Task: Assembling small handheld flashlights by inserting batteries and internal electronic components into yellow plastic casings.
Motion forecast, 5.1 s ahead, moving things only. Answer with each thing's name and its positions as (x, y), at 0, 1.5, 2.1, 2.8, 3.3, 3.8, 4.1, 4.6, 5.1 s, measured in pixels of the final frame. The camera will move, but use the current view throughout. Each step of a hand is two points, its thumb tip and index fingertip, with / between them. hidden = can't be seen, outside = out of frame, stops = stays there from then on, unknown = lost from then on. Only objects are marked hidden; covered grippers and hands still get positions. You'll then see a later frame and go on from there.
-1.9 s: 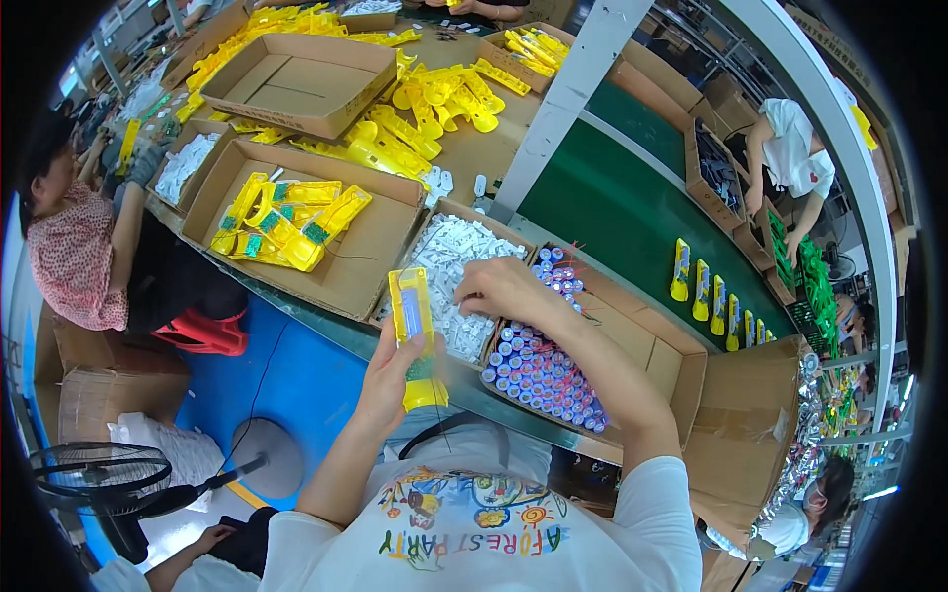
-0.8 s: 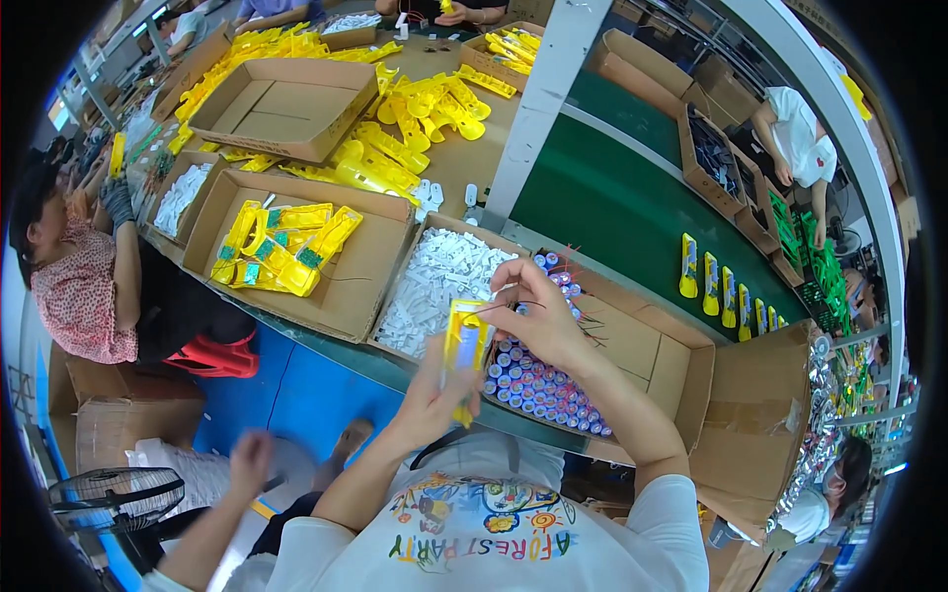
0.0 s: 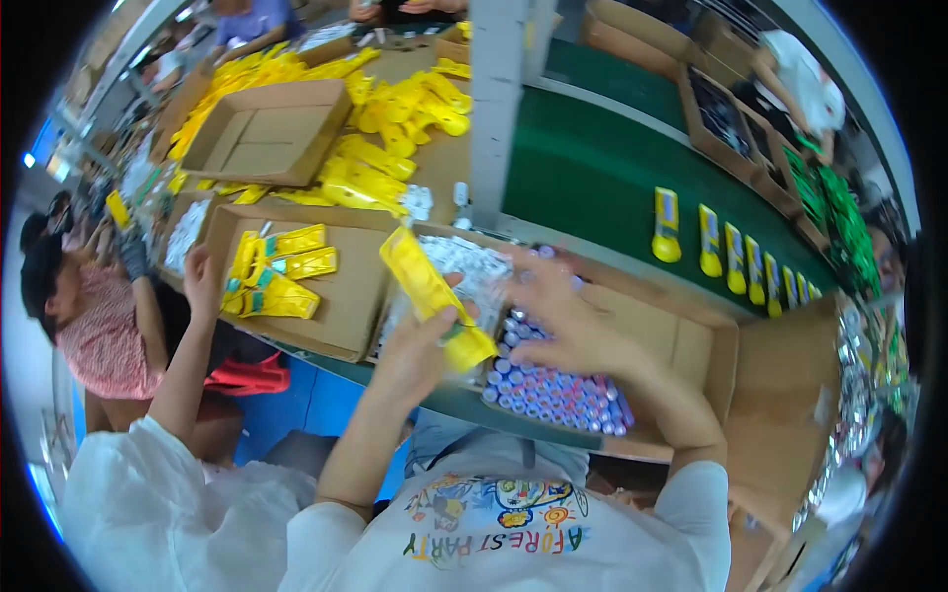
yellow flashlight casing: (436, 296) (530, 384) (529, 374) (458, 345) (457, 346) (503, 354) (571, 298) (655, 224) (685, 235)
yellow flashlight casing: hidden hidden hidden hidden hidden hidden hidden (266, 303) (515, 361)
purple battery with wires: hidden hidden (616, 324) (453, 327) (451, 326) (508, 341) (580, 281) (657, 209) (687, 223)
left hand: (447, 307)/(452, 278) (529, 389)/(543, 358) (529, 389)/(537, 353) (475, 360)/(470, 328) (456, 353)/(459, 324) (512, 365)/(506, 341) (433, 330)/(435, 299) (263, 308)/(248, 280) (524, 361)/(530, 322)
right hand: (526, 331)/(511, 289) (568, 370)/(555, 364) (603, 344)/(605, 322) (479, 328)/(494, 322) (507, 300)/(506, 294) (520, 313)/(544, 291) (602, 223)/(590, 216) (663, 184)/(661, 176) (557, 395)/(540, 384)

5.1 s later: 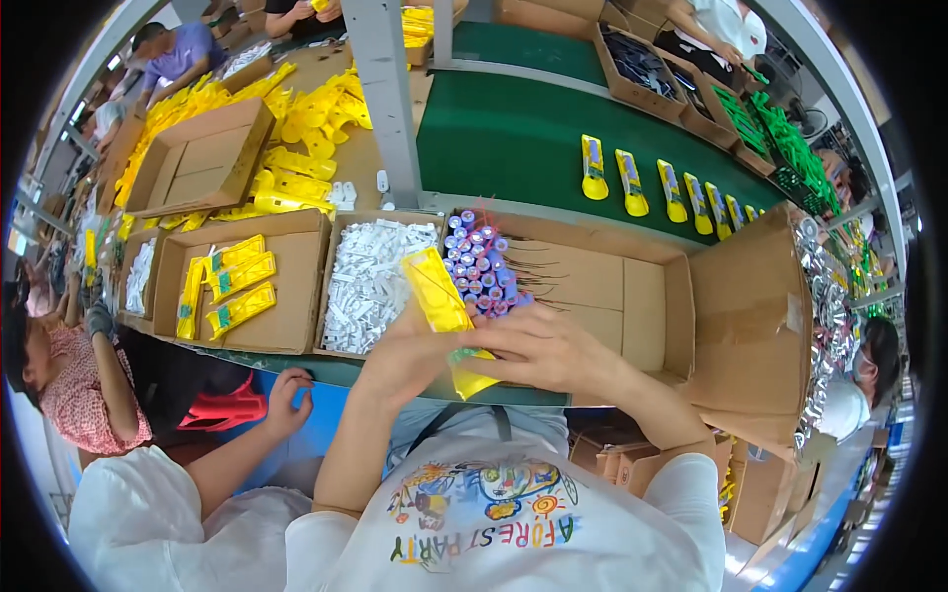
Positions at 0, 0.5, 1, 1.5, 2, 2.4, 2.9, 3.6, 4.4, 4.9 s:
yellow flashlight casing: (449, 323) (472, 325) (468, 324) (469, 349) (488, 349) (469, 351) (488, 368) (353, 344) (387, 334) (417, 345)
purple battery with wires: hidden hidden hidden hidden (510, 298) (473, 330) (502, 370) (339, 325) (377, 318) (411, 319)
left hand: (456, 319)/(457, 283) (486, 349)/(474, 304) (475, 350)/(466, 307) (471, 366)/(479, 321) (497, 359)/(502, 321) (481, 366)/(481, 319) (497, 377)/(463, 327) (343, 329)/(353, 312) (404, 329)/(379, 303) (419, 334)/(406, 305)
right hand: (500, 349)/(478, 341) (480, 338)/(495, 321) (505, 355)/(503, 340) (541, 316)/(520, 303) (536, 342)/(515, 316) (503, 359)/(483, 328) (462, 314)/(469, 339) (397, 277)/(396, 274) (418, 332)/(404, 319) (434, 300)/(449, 305)

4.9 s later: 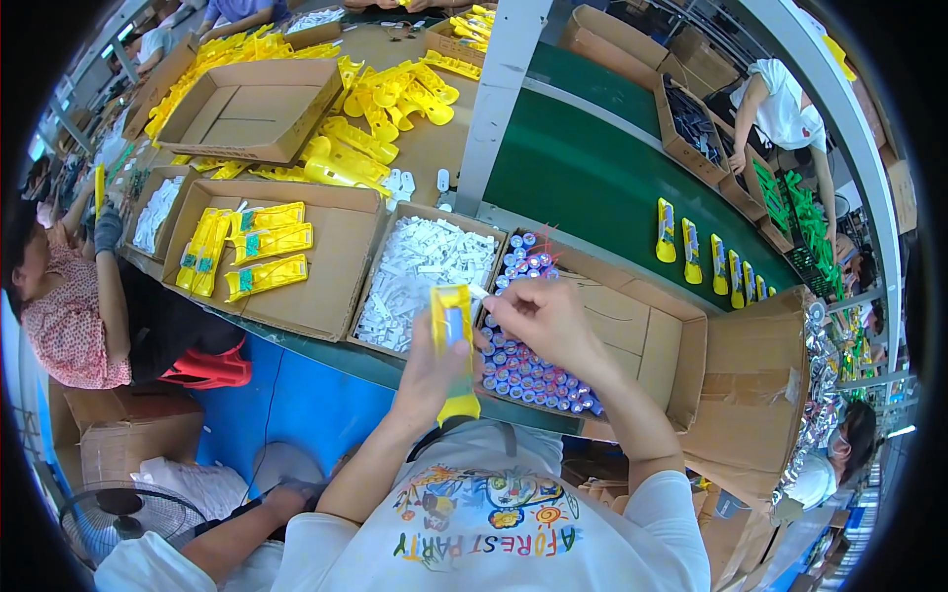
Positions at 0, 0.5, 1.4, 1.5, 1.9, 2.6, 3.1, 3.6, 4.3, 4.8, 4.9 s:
yellow flashlight casing: (455, 352) (544, 292) (675, 233) stops
yellow flashlight casing: (273, 241) (273, 241) (343, 240) (453, 290) (480, 318) (508, 325) (497, 335) (505, 339) (390, 339) (435, 349) (438, 345)
purple battery with wires: (455, 326) (564, 276) (662, 217) stops
purple battery with wires: hidden hidden hidden hidden hidden hidden hidden (528, 342) (380, 321) (434, 327) (440, 331)
left hand: (464, 342)/(451, 310) (439, 328)/(442, 289) (351, 235)/(359, 237) (447, 277)/(461, 277) (497, 338)/(505, 301) (507, 364)/(504, 309) (501, 362)/(502, 327) (507, 370)/(512, 323) (399, 351)/(387, 307) (434, 346)/(439, 326) (447, 352)/(444, 331)
right hand: (486, 312)/(497, 319) (582, 229)/(571, 217) (552, 329)/(547, 299) (523, 338)/(510, 309) (523, 387)/(511, 377) (524, 360)/(531, 349) (550, 336)/(552, 327) (535, 336)/(535, 321) (443, 275)/(441, 270) (450, 297)/(446, 284) (450, 300)/(453, 282)

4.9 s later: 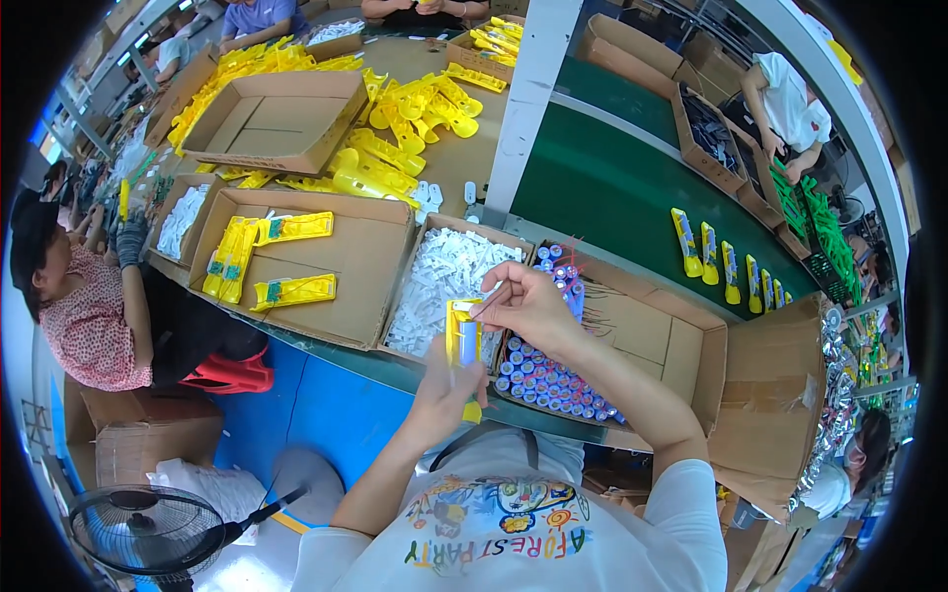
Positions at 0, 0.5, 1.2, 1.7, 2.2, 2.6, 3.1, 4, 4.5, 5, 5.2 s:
yellow flashlight casing: (465, 355) (661, 202) (678, 250) stops
yellow flashlight casing: (295, 292) (295, 292) (468, 342) (485, 342) (522, 357) (515, 350) (402, 356) (460, 371) (472, 354) (653, 202) (654, 238)
purple battery with wires: (468, 342) (673, 186) (672, 232) (672, 232) (672, 232) (672, 232) (672, 232) (672, 232) (672, 232) hidden hidden
purple battery with wires: hidden hidden hidden hidden (582, 316) (529, 357) (390, 331) (461, 364) (471, 331) (662, 189) (661, 200)
small white plastic piece: hidden hidden hidden hidden hidden hidden hidden (450, 315) (463, 294) hidden hidden
left hand: (474, 362)/(470, 342) (312, 305)/(316, 267) (477, 344)/(479, 311) (496, 364)/(494, 325) (526, 388)/(526, 347) (519, 389)/(511, 327) (419, 371)/(408, 329) (465, 397)/(460, 343) (478, 378)/(476, 326) (263, 272)/(246, 256) (274, 283)/(251, 263)
right hand: (477, 312)/(480, 294) (672, 173)/(668, 168) (526, 369)/(504, 364) (516, 384)/(520, 379) (571, 321)/(571, 312) (525, 365)/(539, 340) (462, 304)/(452, 294) (456, 315)/(469, 292) (464, 361)/(456, 318) (655, 186)/(653, 186) (652, 212)/(659, 219)

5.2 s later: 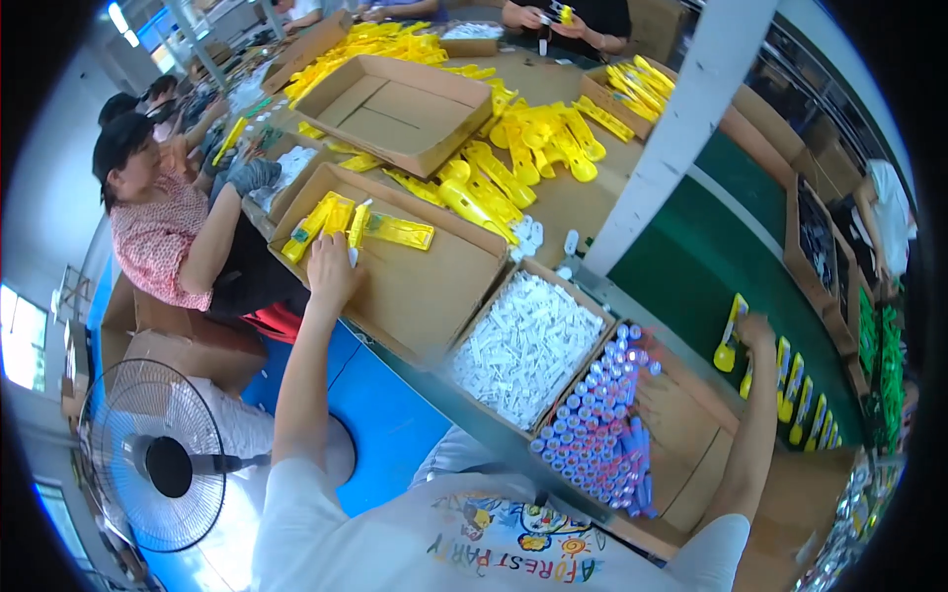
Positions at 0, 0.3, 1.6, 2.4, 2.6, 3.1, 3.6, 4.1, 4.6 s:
yellow flashlight casing: (730, 333) (733, 357) stops
yellow flashlight casing: (357, 232) (507, 372) (568, 423) (547, 439) (547, 440) (533, 455) (434, 409) (482, 417) (488, 411)
purple battery with wires: (749, 304) (735, 349) stops
purple battery with wires: hidden hidden (642, 370) (559, 418) (557, 420) (540, 461) (435, 389) (488, 398) (494, 397)
left hand: (356, 265)/(339, 239) (503, 382)/(518, 342) (559, 432)/(576, 409) (549, 439)/(567, 420) (554, 444)/(562, 418) (536, 473)/(530, 416) (453, 411)/(468, 386) (499, 414)/(504, 390) (505, 418)/(508, 389)
right hand: (737, 305)/(741, 313) (569, 396)/(563, 368) (635, 388)/(639, 373) (549, 462)/(559, 441) (550, 462)/(558, 444) (552, 423)/(550, 431) (503, 373)/(504, 356) (514, 369)/(507, 354) (516, 370)/(512, 348)

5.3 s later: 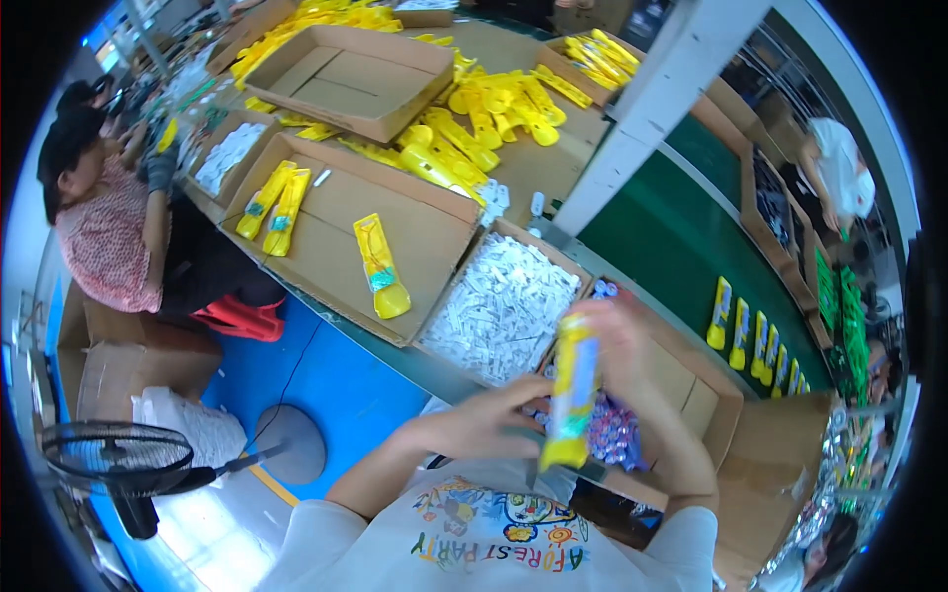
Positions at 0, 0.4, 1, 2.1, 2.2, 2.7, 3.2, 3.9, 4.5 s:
yellow flashlight casing: (572, 392) (693, 294) (723, 310) stops
yellow flashlight casing: (381, 266) (373, 236) (559, 372) (566, 448) (575, 439) (547, 387) (557, 397) (436, 364) (483, 379)
purple battery with wires: (584, 373) (698, 281) (727, 299) stops
purple battery with wires: hidden hidden hidden hidden hidden hidden (571, 392) (427, 341) (482, 370)
left hand: (516, 390)/(524, 368) (384, 279)/(364, 248) (549, 427)/(557, 355) (538, 457)/(552, 413) (546, 450)/(558, 415) (538, 407)/(544, 380) (546, 418)/(559, 370) (435, 373)/(426, 332) (489, 390)/(484, 356)
right hand: (609, 308)/(595, 297) (703, 256)/(701, 252) (551, 420)/(558, 409) (576, 395)/(568, 411) (602, 381)/(586, 396) (570, 413)/(577, 412) (579, 384)/(588, 389) (495, 343)/(493, 331) (525, 334)/(535, 328)

